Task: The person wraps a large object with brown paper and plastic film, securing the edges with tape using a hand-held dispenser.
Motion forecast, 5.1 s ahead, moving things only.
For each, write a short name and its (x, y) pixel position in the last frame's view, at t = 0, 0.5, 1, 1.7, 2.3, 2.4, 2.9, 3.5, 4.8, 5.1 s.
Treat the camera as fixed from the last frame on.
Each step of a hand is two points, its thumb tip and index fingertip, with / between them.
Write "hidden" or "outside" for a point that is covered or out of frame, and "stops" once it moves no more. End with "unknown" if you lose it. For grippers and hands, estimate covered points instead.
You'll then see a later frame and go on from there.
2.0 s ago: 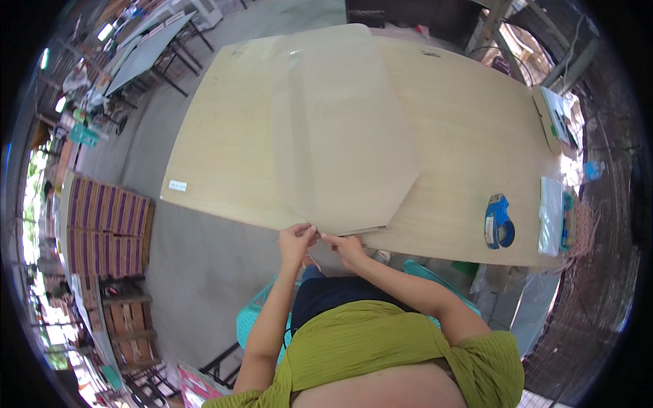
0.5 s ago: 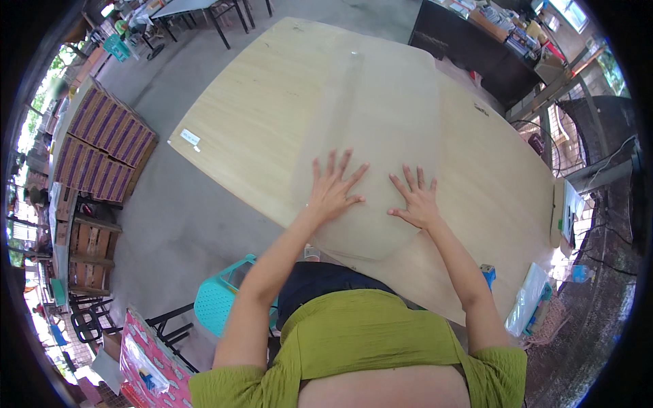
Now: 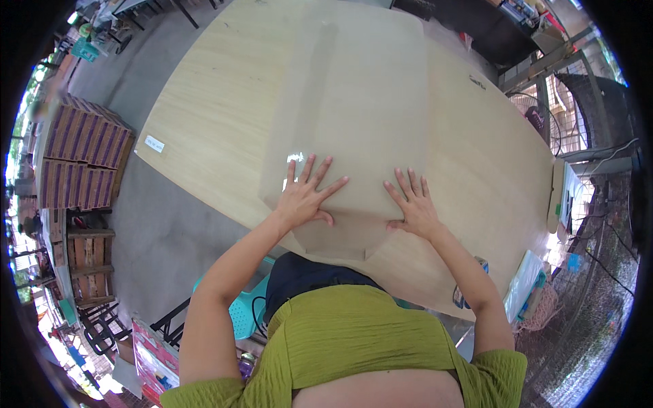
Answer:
left hand: (330, 224)/(348, 178) (329, 215)/(339, 171) (284, 203)/(291, 168) (321, 208)/(335, 165) (320, 207)/(335, 165) (322, 206)/(335, 165) (302, 246)/(312, 215) (296, 241)/(305, 207) (298, 209)/(293, 199) (276, 206)/(283, 177)
right hand: (390, 226)/(385, 183) (333, 217)/(346, 161) (332, 212)/(333, 162) (376, 218)/(389, 176) (388, 221)/(399, 177) (370, 219)/(378, 173) (354, 214)/(362, 168) (393, 222)/(443, 207) (379, 211)/(377, 205) (382, 208)/(381, 204)

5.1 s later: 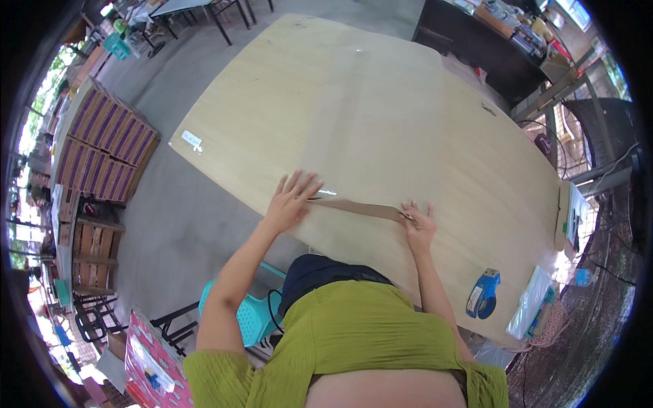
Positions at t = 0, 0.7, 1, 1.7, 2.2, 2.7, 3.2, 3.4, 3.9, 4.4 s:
left hand: (306, 206)/(317, 179) (345, 199)/(342, 194) (346, 197)/(343, 196) (347, 194)/(343, 194) (302, 201)/(308, 171) (318, 191)/(310, 158) (349, 191)/(342, 186) (339, 186)/(332, 181) (330, 178)/(324, 174) (325, 190)/(276, 184)
right hand: (403, 216)/(402, 212) (408, 221)/(411, 205) (427, 238)/(427, 204) (406, 213)/(410, 208) (407, 208)/(413, 207) (410, 206)/(415, 207) (424, 197)/(431, 184) (440, 188)/(444, 178) (381, 203)/(390, 198) (380, 199)/(392, 198)

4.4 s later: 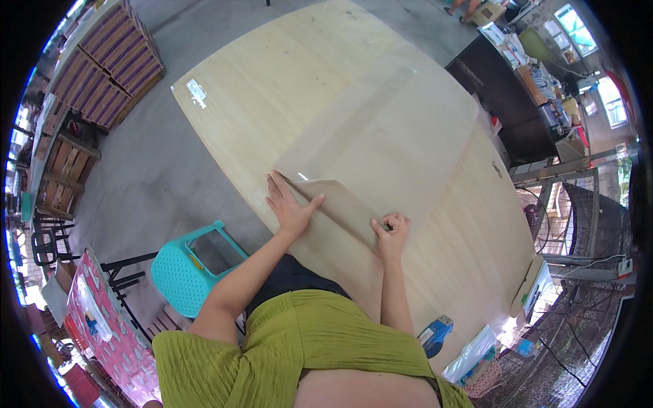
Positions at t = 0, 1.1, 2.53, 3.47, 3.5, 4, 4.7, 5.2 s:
large flat brown paper package: (390, 145) (393, 154) (386, 141) (378, 149) (378, 149) (374, 151) (376, 150) (385, 145)
blue hand-held tape dispenser: (435, 336) (435, 336) (339, 157) (322, 153) (322, 156) (388, 240) (373, 252) (420, 249)
left hand: (322, 196)/(273, 171) (315, 160)/(274, 145) (317, 159)/(280, 152) (311, 160)/(278, 152) (311, 159)/(278, 152) (310, 159)/(277, 152) (336, 159)/(317, 133) (324, 122)/(306, 100)
right hand: (372, 223)/(383, 227) (398, 213)/(416, 212) (353, 177)/(361, 129) (327, 157)/(320, 137) (328, 158)/(321, 137) (398, 245)/(392, 220) (370, 255)/(377, 249) (426, 269)/(441, 229)

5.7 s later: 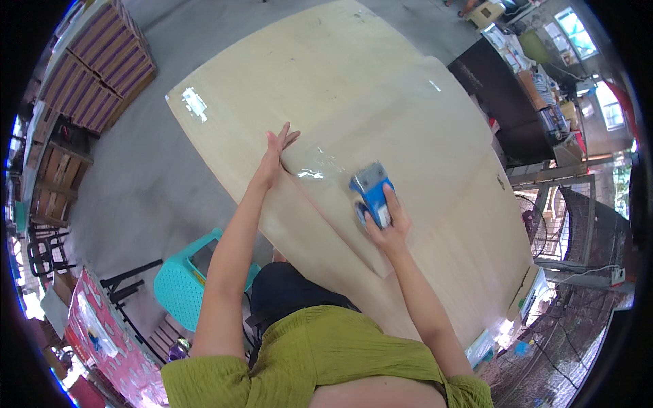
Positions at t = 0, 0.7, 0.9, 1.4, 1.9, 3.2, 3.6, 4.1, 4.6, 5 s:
large flat brown paper package: (400, 161) (395, 156) (397, 162) (395, 159) (427, 206) (396, 209) (411, 205) (371, 246) (366, 258) (358, 267)
blue hand-held tape dispenser: (372, 196) (358, 197) (439, 271) (455, 329) (455, 335) stops
left hand: (269, 130)/(288, 127) (275, 122)/(288, 125) (288, 113)/(295, 118) (307, 137)/(291, 139) (406, 268)/(402, 255) (344, 225)/(307, 206) (370, 216)/(333, 197) (354, 187)/(342, 155) (320, 220)/(319, 198) (285, 247)/(289, 247)
right hand: (367, 212)/(383, 183) (356, 214)/(373, 184) (422, 283)/(446, 267) (443, 310)/(467, 309) (438, 289)/(437, 281) (463, 198)/(470, 193) (446, 204)/(449, 203) (422, 276)/(429, 273) (436, 298)/(427, 281) (423, 300)/(417, 284)

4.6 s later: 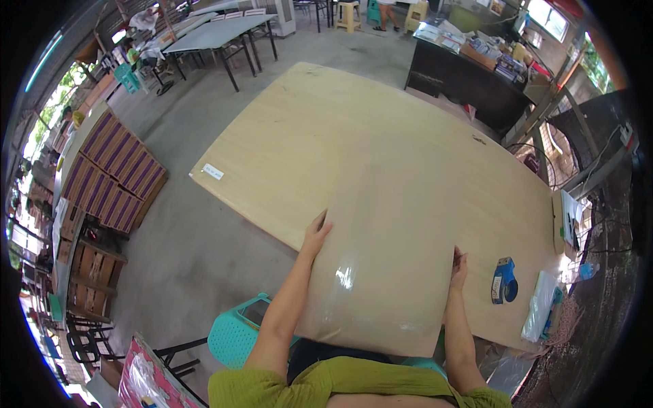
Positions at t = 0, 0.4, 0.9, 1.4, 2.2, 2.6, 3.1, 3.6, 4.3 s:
large flat brown paper package: (386, 243) (382, 252) (418, 232) (462, 98) (467, 136) (470, 114) (473, 112) (465, 131) (448, 122)
left hand: (333, 222)/(328, 209) (313, 253)/(319, 258) (345, 279)/(312, 246) (337, 214)/(322, 151) (339, 152)/(327, 99) (384, 125)/(359, 84) (322, 100)/(333, 43) (356, 166)/(346, 129) (355, 152)/(340, 140)
right hand: (467, 255)/(453, 247) (453, 258)/(444, 251) (472, 253)/(457, 244) (527, 232)/(535, 214) (541, 239)/(538, 199) (538, 223)/(544, 197) (571, 220)/(566, 179) (535, 217)/(534, 195) (566, 165)/(549, 152)

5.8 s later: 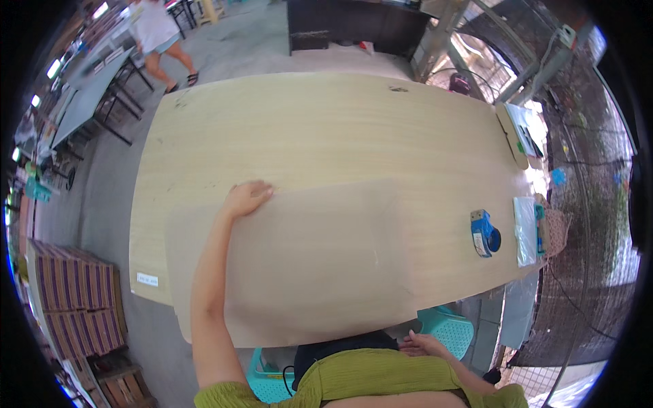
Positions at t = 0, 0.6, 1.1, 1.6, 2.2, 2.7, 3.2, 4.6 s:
large flat brown paper package: (301, 263) (317, 241) (324, 224) (324, 217) stops
blue hand-held tape dispenser: (485, 234) (485, 234) (485, 234) (483, 230) (493, 215) (427, 148) (372, 112) (355, 117)
left hand: (266, 194)/(261, 186) (253, 201)/(244, 214) (266, 258)/(249, 242) (390, 255)/(382, 226) (438, 189)/(440, 196) (374, 136)/(370, 140) (275, 110)/(274, 113) (275, 124)/(254, 110)
right hand: (408, 331)/(400, 340) (413, 192)/(417, 185) (390, 231)/(399, 206) (475, 246)/(487, 225) (497, 231)/(502, 207) (441, 165)/(431, 136) (383, 118)/(364, 97) (361, 116)/(343, 106)

